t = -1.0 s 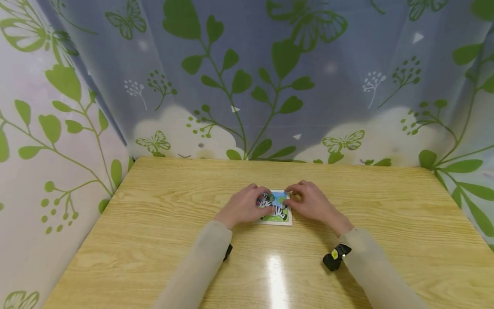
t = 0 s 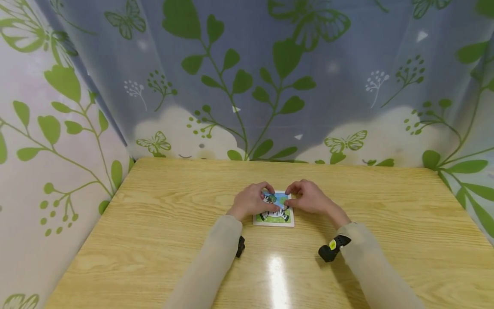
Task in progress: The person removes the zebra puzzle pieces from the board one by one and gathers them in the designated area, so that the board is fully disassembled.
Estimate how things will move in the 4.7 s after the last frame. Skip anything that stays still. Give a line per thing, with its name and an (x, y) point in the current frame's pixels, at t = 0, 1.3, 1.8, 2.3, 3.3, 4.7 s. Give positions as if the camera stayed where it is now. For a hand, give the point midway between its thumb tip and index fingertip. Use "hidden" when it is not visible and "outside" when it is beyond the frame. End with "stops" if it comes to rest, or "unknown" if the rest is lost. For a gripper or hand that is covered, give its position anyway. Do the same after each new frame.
blue sky and tree corner puzzle piece: (283, 199) (284, 198) (287, 196) (314, 191) (322, 190) (323, 190)
left hand: (275, 199) (275, 198) (275, 198) (276, 197) (277, 209) (277, 210)
right hand: (284, 197) (284, 195) (289, 192) (315, 188) (323, 187) (285, 205)

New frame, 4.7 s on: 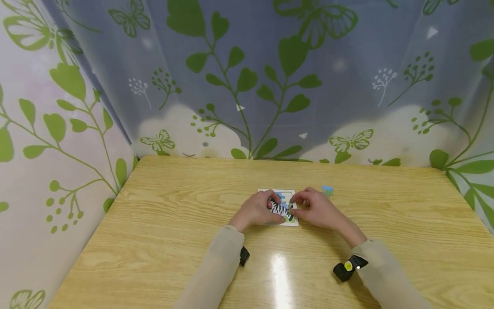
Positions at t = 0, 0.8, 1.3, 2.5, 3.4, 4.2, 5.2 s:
zebra rump and tail puzzle piece: (289, 206) (290, 205) (289, 204) (329, 197) (344, 190) stops
right hand: (289, 205) (289, 204) (290, 202) (331, 193) (344, 186) (332, 189) (293, 208)

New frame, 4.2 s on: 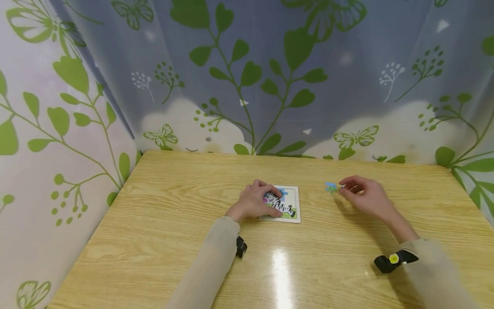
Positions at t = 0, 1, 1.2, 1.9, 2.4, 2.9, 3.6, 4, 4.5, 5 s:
zebra hind leg corner puzzle piece: (291, 211) (291, 211) (291, 211) (292, 211) (293, 210) (294, 209) (331, 199) (349, 195) (366, 190) (367, 189)
right hand: (335, 186) (296, 205) (293, 207) (290, 208) (290, 207) (294, 203) (328, 193) (348, 188) (363, 185) (363, 183)

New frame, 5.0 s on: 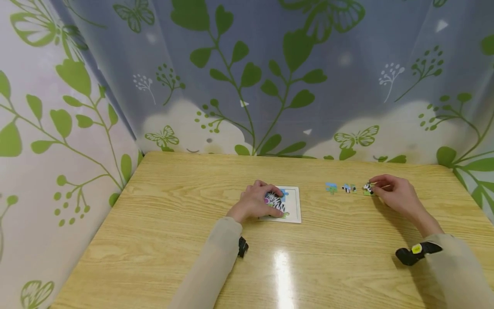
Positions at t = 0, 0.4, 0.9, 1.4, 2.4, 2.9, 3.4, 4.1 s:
left hand: (281, 203) (281, 203) (278, 196) (274, 194) stops
right hand: (364, 183) (364, 183) (350, 182) (319, 183) (288, 191) stops

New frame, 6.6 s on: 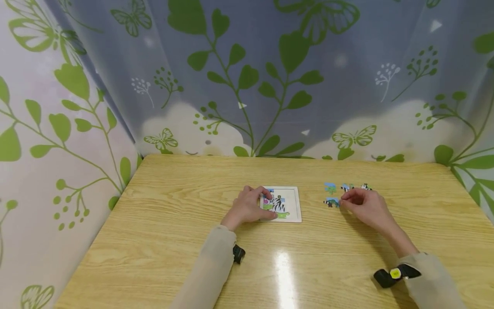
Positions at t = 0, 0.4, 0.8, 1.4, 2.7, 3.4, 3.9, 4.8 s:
striped zebra body puzzle piece: (279, 203) (279, 203) (279, 203) (279, 203) (278, 203) (279, 202) (290, 197) (347, 205)
right hand: (335, 198) (323, 195) (302, 195) (282, 196) (278, 198) (279, 197) (290, 190) (343, 196)

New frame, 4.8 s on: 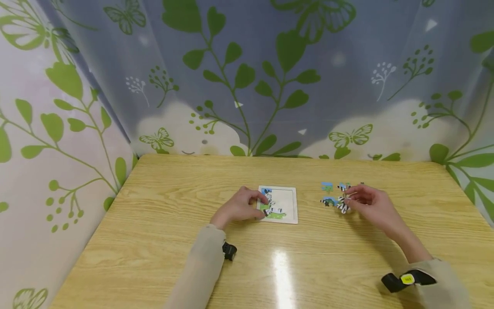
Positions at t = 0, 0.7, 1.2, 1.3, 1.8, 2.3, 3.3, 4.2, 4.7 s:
right hand: (340, 195) (345, 195) (344, 195) (344, 193) (323, 194) (297, 199) (280, 209) (281, 208) (285, 207)

